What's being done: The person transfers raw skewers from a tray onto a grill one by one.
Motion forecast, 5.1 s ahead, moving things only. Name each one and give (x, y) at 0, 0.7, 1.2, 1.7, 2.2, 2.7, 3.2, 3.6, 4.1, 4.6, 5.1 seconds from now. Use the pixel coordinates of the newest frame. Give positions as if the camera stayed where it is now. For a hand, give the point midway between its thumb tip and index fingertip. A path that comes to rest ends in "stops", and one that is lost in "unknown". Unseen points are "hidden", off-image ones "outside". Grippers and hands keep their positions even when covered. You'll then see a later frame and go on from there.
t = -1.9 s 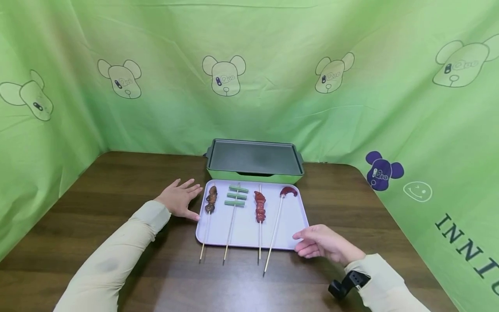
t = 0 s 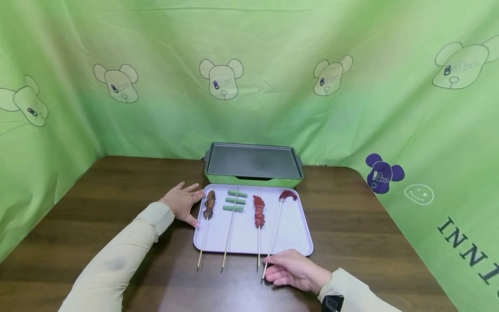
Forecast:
curved red sausage skewer: (287, 194) (287, 193) (287, 192) (286, 194) (280, 189) (280, 171) (280, 163) (277, 158) (283, 151) (288, 141) (288, 140)
right hand: (276, 263) (275, 256) (279, 247) (279, 250) (276, 258) (277, 245) (275, 232) (274, 221) (276, 208) (279, 191) (284, 185)

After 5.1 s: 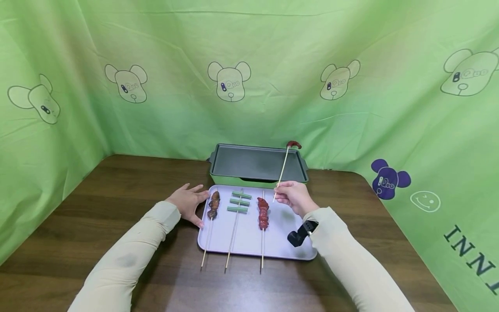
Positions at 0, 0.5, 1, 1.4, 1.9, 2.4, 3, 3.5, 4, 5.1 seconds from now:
curved red sausage skewer: (293, 143) (297, 146) (293, 152) stops
right hand: (288, 188) (295, 193) (294, 198) (294, 197) (290, 199) (292, 201) (281, 248) (276, 274) (272, 264) (272, 240)

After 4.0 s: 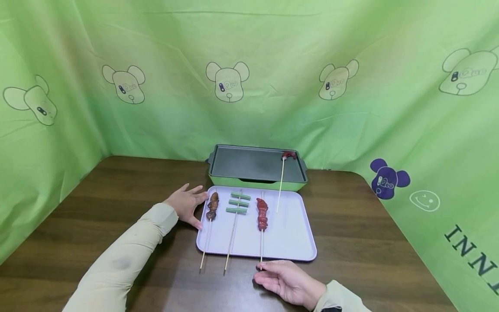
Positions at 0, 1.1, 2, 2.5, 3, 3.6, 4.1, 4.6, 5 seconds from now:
red meat skewer: (262, 216) (261, 216) (261, 212) (260, 199) (263, 175) (270, 158) (270, 154) (274, 158) (271, 162)
right hand: (271, 265) (271, 241) (274, 243) (272, 231) (274, 204) (278, 181) (277, 174) (281, 175) (277, 177)

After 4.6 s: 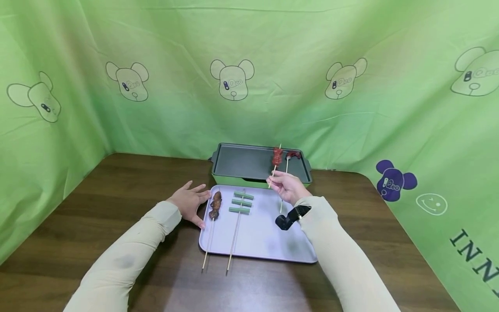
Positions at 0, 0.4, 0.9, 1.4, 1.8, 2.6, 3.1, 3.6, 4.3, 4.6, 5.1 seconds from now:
green vegetable skewer: (239, 211) (239, 211) (239, 211) (239, 211) (239, 211) (239, 211) (239, 211) (240, 213) (236, 208) (237, 206) (242, 198)
right hand: (285, 175) (281, 177) (279, 180) (276, 188) (259, 242) (241, 271) (235, 263) (243, 260) (242, 260) (244, 258) (250, 256)

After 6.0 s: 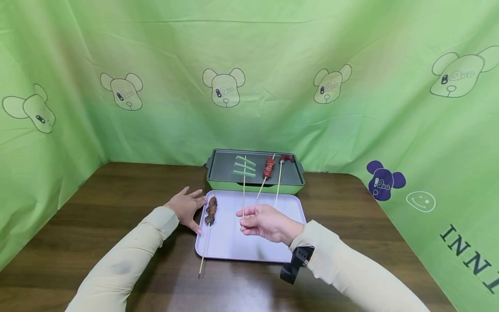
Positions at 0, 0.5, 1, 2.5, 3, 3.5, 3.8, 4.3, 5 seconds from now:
green vegetable skewer: (244, 173) (247, 159) (249, 155) (249, 162) stops
right hand: (251, 221) (252, 201) (255, 189) (253, 190) (247, 194) (251, 196) (252, 202) (215, 270) (206, 272)

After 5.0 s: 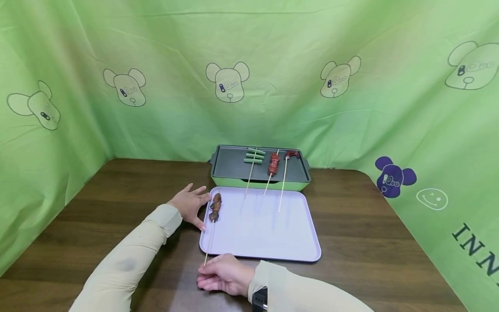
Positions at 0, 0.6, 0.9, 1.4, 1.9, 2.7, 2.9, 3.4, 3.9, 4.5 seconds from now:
brown meat skewer: (215, 208) (216, 207) (218, 203) (221, 198) (221, 195) (226, 174) (228, 165) (232, 161) (234, 150) (237, 151)
right hand: (211, 270) (219, 263) (227, 262) (236, 259) (237, 258) (237, 227) (237, 218) (235, 204) (232, 188) (234, 188)

